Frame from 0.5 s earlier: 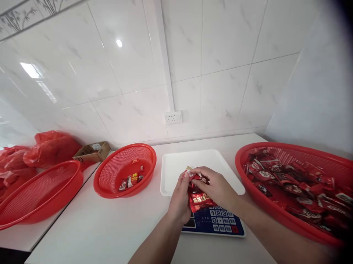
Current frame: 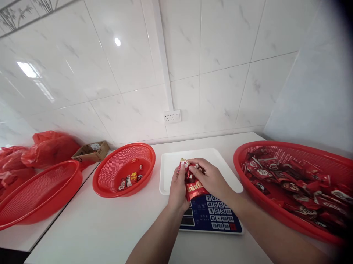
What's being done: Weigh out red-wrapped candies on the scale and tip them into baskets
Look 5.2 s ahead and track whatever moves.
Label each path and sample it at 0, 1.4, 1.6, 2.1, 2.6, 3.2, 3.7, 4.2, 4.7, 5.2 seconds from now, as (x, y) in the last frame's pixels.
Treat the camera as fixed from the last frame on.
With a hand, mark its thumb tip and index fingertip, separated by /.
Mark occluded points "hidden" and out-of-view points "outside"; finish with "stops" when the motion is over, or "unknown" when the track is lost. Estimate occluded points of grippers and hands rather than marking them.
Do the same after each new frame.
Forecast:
red candy with gold print: hidden (202, 205) (195, 200) (183, 169) stops
pink and yellow candy packet: hidden (207, 182) (209, 176) (226, 185) (225, 220) hidden hidden hidden (292, 205) (292, 205)
shiny red foil candy packet: (195, 189) (188, 246) (184, 240) (185, 224) (225, 206) hidden hidden hidden hidden hidden
maroon candy with white lettering: hidden hidden hidden hidden hidden hidden (329, 173) (321, 170) (220, 221) (205, 216)
red candy with black and white lettering: hidden hidden hidden hidden hidden hidden hidden hidden (229, 250) (211, 235)
left hand: (184, 163)/(187, 162) (196, 203)/(196, 205) (191, 197)/(191, 197) (183, 186)/(180, 179) (208, 198)/(207, 188) (210, 206)/(211, 200) (210, 208)/(212, 205) (211, 210)/(214, 207) (214, 213)/(220, 207) (201, 218)/(199, 202)
right hand: (190, 166)/(186, 161) (207, 178)/(207, 178) (209, 173)/(208, 173) (229, 183)/(228, 183) (233, 217)/(236, 221) (351, 234)/(311, 192) (327, 174)/(315, 169) (315, 166)/(305, 164) (221, 230)/(209, 215) (213, 228)/(206, 205)

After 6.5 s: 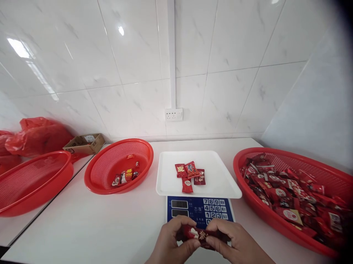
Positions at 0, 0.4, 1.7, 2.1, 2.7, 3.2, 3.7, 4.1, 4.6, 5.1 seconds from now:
maroon candy with white lettering: (197, 234) (201, 242) (209, 186) stops
small orange-red candy: hidden hidden hidden hidden hidden (266, 185) (235, 179) (198, 183) (191, 184) (191, 184)
left hand: (198, 240)/(194, 226) (200, 246)/(195, 238) (183, 227)/(185, 225) (193, 231)/(191, 227) (196, 234)/(193, 229) (194, 234)/(192, 227) (195, 241)/(198, 234) (190, 242)/(193, 235) (185, 239)/(190, 231) (124, 177)/(117, 169)
right hand: (203, 236)/(206, 244) (205, 240)/(206, 247) (278, 198)/(272, 193) unknown

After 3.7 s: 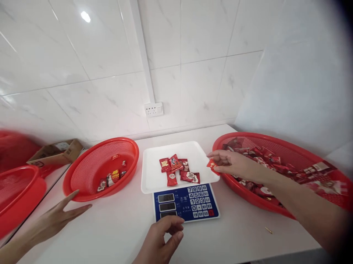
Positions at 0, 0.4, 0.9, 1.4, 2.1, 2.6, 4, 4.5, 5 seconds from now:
small orange-red candy: (212, 166) (181, 175) (175, 178) stops
left hand: (180, 231)/(183, 223) (176, 234)/(179, 225) (172, 232)/(176, 223) (104, 184)/(96, 177) (115, 196)/(108, 184) (132, 197)/(126, 183) (136, 196)/(130, 183) stops
right hand: (212, 167)/(205, 157) (191, 176)/(183, 170) (186, 179)/(181, 179) (234, 191)/(228, 186) (219, 196)/(215, 190) (249, 176)/(242, 172) (250, 189)/(233, 179) (248, 165)/(244, 168) (244, 182)/(246, 184)

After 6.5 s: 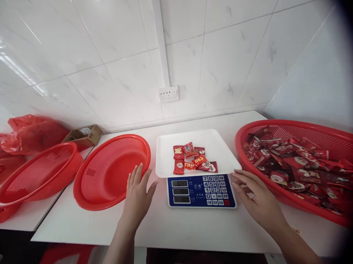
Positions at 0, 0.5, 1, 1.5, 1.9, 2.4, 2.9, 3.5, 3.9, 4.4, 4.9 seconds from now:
small orange-red candy: (190, 166) (190, 166) (190, 166) (190, 166) (195, 172) (193, 170) (192, 171) (189, 171) (190, 174) (159, 164) (102, 174)
small orange-red candy: (200, 161) (200, 161) (200, 161) (200, 161) (200, 161) (200, 161) (200, 161) (200, 161) (200, 176) (195, 163) (195, 163)
left hand: (154, 180)/(152, 170) (199, 167)/(200, 162) (188, 159)/(193, 158) (182, 155)/(185, 152) (197, 180)/(196, 173) (194, 171)/(195, 170) (188, 166)/(192, 161) (189, 174)/(194, 169) (199, 179)/(197, 173) (155, 165)/(158, 163) (181, 169)/(181, 165)
right hand: (235, 183)/(230, 175) (238, 191)/(230, 185) (237, 192)/(229, 188) (235, 192)/(228, 189) (232, 194)/(225, 190) (231, 195)/(224, 191) (214, 185)/(207, 177) (197, 169)/(192, 174) (204, 169)/(203, 177) (207, 172)/(202, 172) (209, 167)/(206, 163)

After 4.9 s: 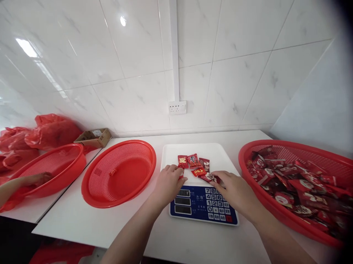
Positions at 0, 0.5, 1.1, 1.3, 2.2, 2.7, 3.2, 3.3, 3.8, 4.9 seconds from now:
red candy with round white logo: (181, 176) (178, 171) (179, 179) (171, 179) (142, 180) (142, 180) hidden hidden hidden hidden
maroon candy with white lettering: (209, 177) (219, 173) (196, 182) (176, 179) (116, 170) stops
red candy with black and white lettering: (193, 160) (193, 160) (193, 160) (193, 160) (193, 160) (191, 161) (196, 158) (193, 159) (153, 159) (143, 167)
small orange-red candy: (199, 172) (199, 172) (199, 172) (199, 173) (153, 164) (133, 161) stops
left hand: (185, 178)/(185, 174) (178, 173)/(184, 170) (188, 179)/(188, 177) (149, 163)/(150, 159) (176, 168)/(179, 166) (185, 170)/(186, 159) (155, 154)/(159, 151) (151, 154)/(154, 150) (153, 161)/(153, 159) (140, 173)/(135, 166)
right hand: (212, 179)/(210, 176) (225, 175)/(218, 174) (199, 181)/(198, 180) (203, 175)/(198, 170) (199, 170)/(195, 169) (194, 169)/(189, 160) (201, 159)/(195, 157) (198, 158)/(194, 157) (204, 172)/(200, 163) (277, 184)/(265, 170)

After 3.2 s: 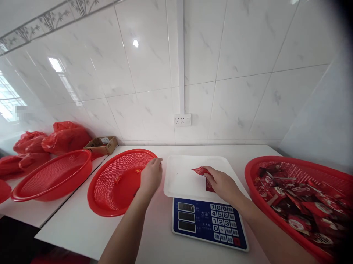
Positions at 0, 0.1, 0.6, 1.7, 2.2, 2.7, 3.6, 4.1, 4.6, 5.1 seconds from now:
red candy with black and white lettering: (201, 171) (198, 171) (158, 168) (147, 176) stops
red candy with white label: hidden hidden hidden hidden hidden hidden (192, 177) (188, 177) (201, 186) (201, 186)
small orange-red candy: hidden hidden hidden hidden hidden hidden (213, 188) (192, 186) stops
pink and red candy packet: hidden hidden hidden hidden hidden hidden (209, 191) (209, 174) (207, 176) (207, 176)
left hand: (160, 164)/(164, 161) (157, 164)/(159, 160) (158, 171)/(158, 169) (145, 182)/(140, 175) (152, 201)/(153, 198) (146, 183)/(144, 174) (195, 174)/(194, 174) (190, 175)/(185, 165) (184, 181)/(184, 175) (190, 201)/(191, 196)
right hand: (206, 172)/(200, 169) (203, 171)/(199, 169) (209, 186)/(205, 176) (288, 204)/(274, 188) unknown

